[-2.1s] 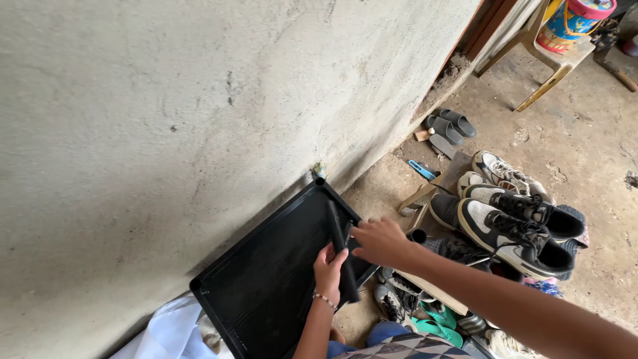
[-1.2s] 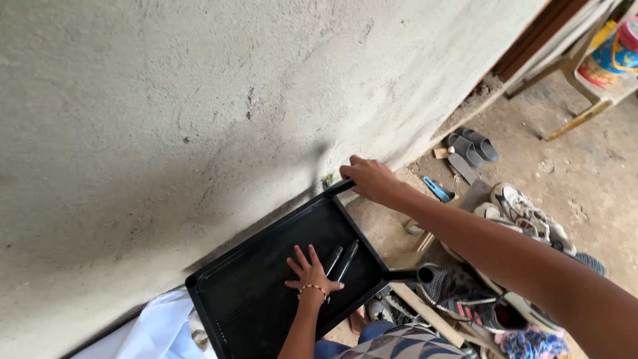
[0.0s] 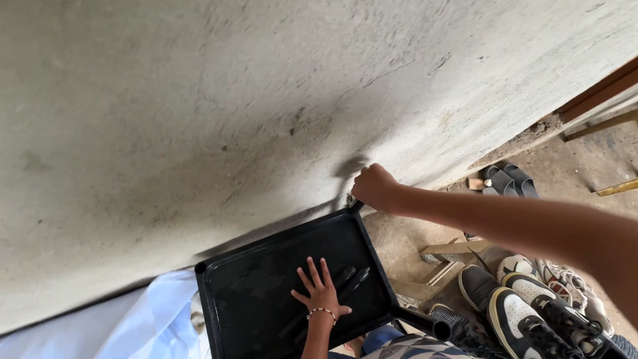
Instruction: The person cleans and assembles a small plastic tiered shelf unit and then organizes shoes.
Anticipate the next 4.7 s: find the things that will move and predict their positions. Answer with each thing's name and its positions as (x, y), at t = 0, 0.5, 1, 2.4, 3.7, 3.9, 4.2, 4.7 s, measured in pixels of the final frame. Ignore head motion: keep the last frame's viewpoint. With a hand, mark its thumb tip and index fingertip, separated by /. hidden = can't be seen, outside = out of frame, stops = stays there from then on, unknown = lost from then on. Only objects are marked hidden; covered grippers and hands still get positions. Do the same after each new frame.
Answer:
black plastic tube: (358, 203) (355, 207) (355, 198) (380, 199) stops
black plastic tube: (354, 283) (354, 283) (354, 283) outside hidden hidden hidden outside
black plastic tube: (342, 278) (342, 278) (342, 278) outside outside outside outside outside
left hand: (353, 310)/(320, 260) (352, 311)/(319, 261) (339, 303)/(319, 269) outside outside outside outside outside
right hand: (374, 205)/(376, 196) (374, 199)/(381, 197) (367, 198)/(373, 193) outside outside outside outside outside

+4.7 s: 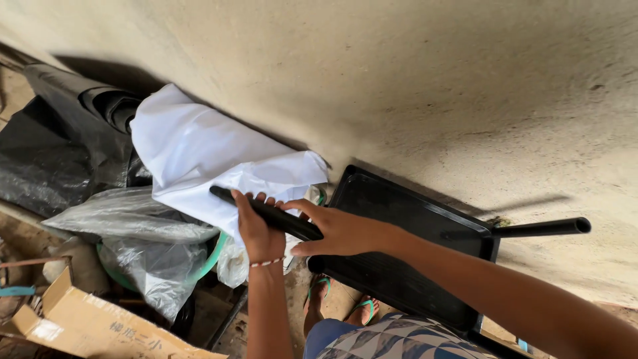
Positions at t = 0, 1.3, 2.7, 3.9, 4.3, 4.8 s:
black plastic tube: (316, 263) hidden (336, 248) (381, 279) stops
black plastic tube: (265, 212) (354, 157) (377, 142) (423, 166) stops
left hand: (234, 193)/(254, 194) (341, 227)/(330, 221) (352, 234)/(351, 230) (351, 239)/(359, 251) (385, 232)/(379, 234) (382, 228)/(379, 236)
right hand: (294, 252)/(284, 210) (363, 144)/(362, 143) (358, 172)/(363, 169) (592, 330)/(567, 324) (602, 316)/(577, 320) (608, 323)/(587, 322)

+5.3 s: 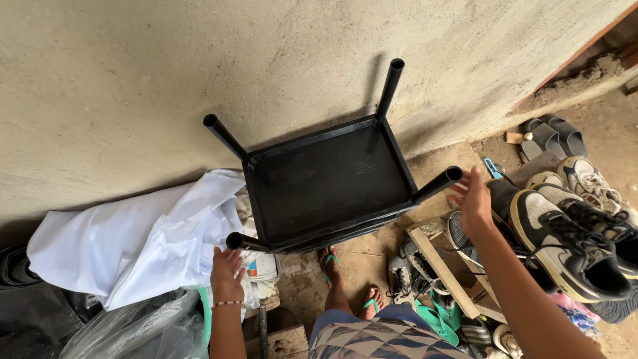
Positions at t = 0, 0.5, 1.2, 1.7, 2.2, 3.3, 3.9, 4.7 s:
left hand: (215, 249)/(233, 245) (261, 256)/(268, 251) (335, 234)/(337, 230) (406, 254)/(404, 249) (498, 282)/(495, 280) outside outside outside
right hand: (477, 168)/(453, 172) (476, 200)/(450, 202) (529, 244)/(496, 240) (553, 327)/(530, 315) outside outside outside outside

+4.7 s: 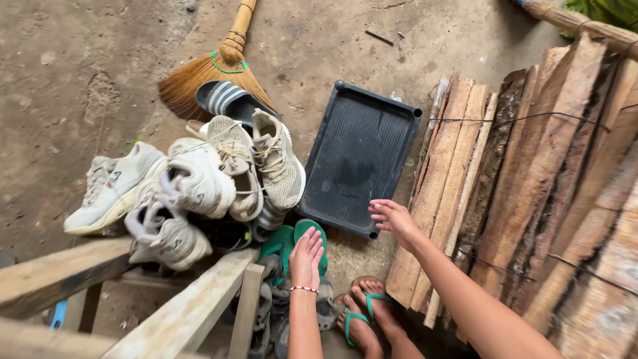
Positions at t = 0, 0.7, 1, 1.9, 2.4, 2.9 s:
black plastic shelf tray: (359, 160) (352, 180) (350, 185) (366, 235) (337, 296) (364, 248)
blue patterned cloth: (164, 298) (164, 298) (164, 298) (164, 298) (164, 298) (181, 252)
left hand: (305, 237)/(312, 230) (303, 246)/(308, 240) (298, 263)/(303, 257) (314, 328)/(327, 320) (328, 342)/(317, 327) (347, 345)/(324, 335)
right hand: (378, 204)/(370, 203) (379, 218)/(397, 209) (382, 222)/(389, 221) (417, 271)/(417, 277) (368, 317)/(387, 273) outside

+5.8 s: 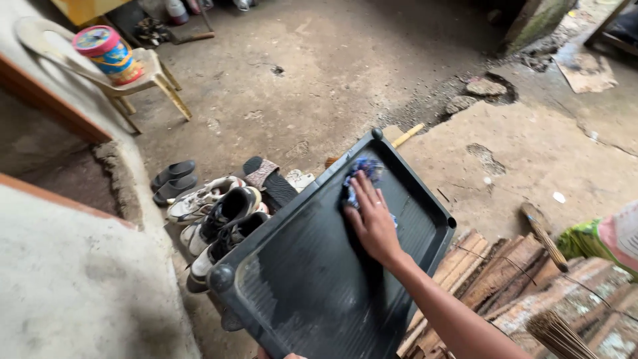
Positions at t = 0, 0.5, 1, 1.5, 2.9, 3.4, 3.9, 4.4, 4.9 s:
black plastic shelf tray: hidden hidden (397, 223) (356, 206) outside outside outside outside outside
blue patterned cloth: (366, 182) (317, 201) (363, 211) (396, 218) (211, 325) outside outside outside outside
right hand: (343, 213)/(348, 182) (320, 243)/(311, 209) (404, 199)/(417, 187) (401, 187)/(399, 181) (211, 296)/(198, 291) outside outside outside outside

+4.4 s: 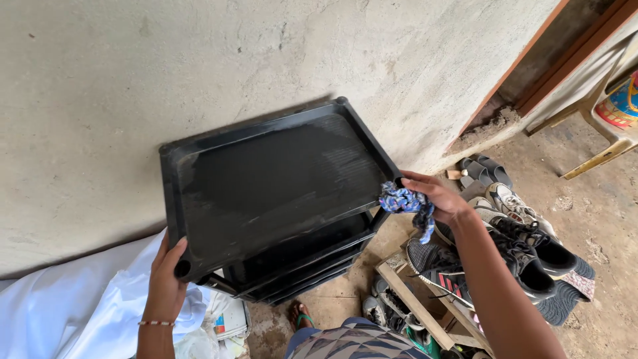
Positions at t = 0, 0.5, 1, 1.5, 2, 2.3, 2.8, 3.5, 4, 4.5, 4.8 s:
black plastic shelf tray: (279, 185) (286, 183) (284, 185) (283, 194) (285, 214) (295, 212) (299, 213) (300, 214) (298, 212) (296, 214) (289, 214)
blue patterned cloth: (407, 202) (409, 201) (402, 207) (407, 214) (384, 157) (384, 155) (387, 151) (385, 153) (386, 157) (383, 152) (378, 150)
left hand: (182, 242)/(183, 224) (169, 253)/(192, 242) (181, 260)/(188, 260) (180, 262)/(182, 258) (149, 173)/(169, 174) (160, 173)/(167, 178) (167, 175)/(175, 205) (172, 176)/(181, 192) (167, 173)/(178, 180) (175, 179)/(170, 185) (259, 151)/(253, 142)
right hand: (404, 184)/(397, 174) (409, 181)/(399, 172) (409, 181)/(398, 179) (406, 188)/(400, 184) (357, 125)/(362, 125) (350, 127)/(363, 118) (353, 130)/(356, 123) (351, 128)/(360, 125) (353, 123)/(365, 122) (348, 121)/(358, 119) (347, 123)/(348, 119)

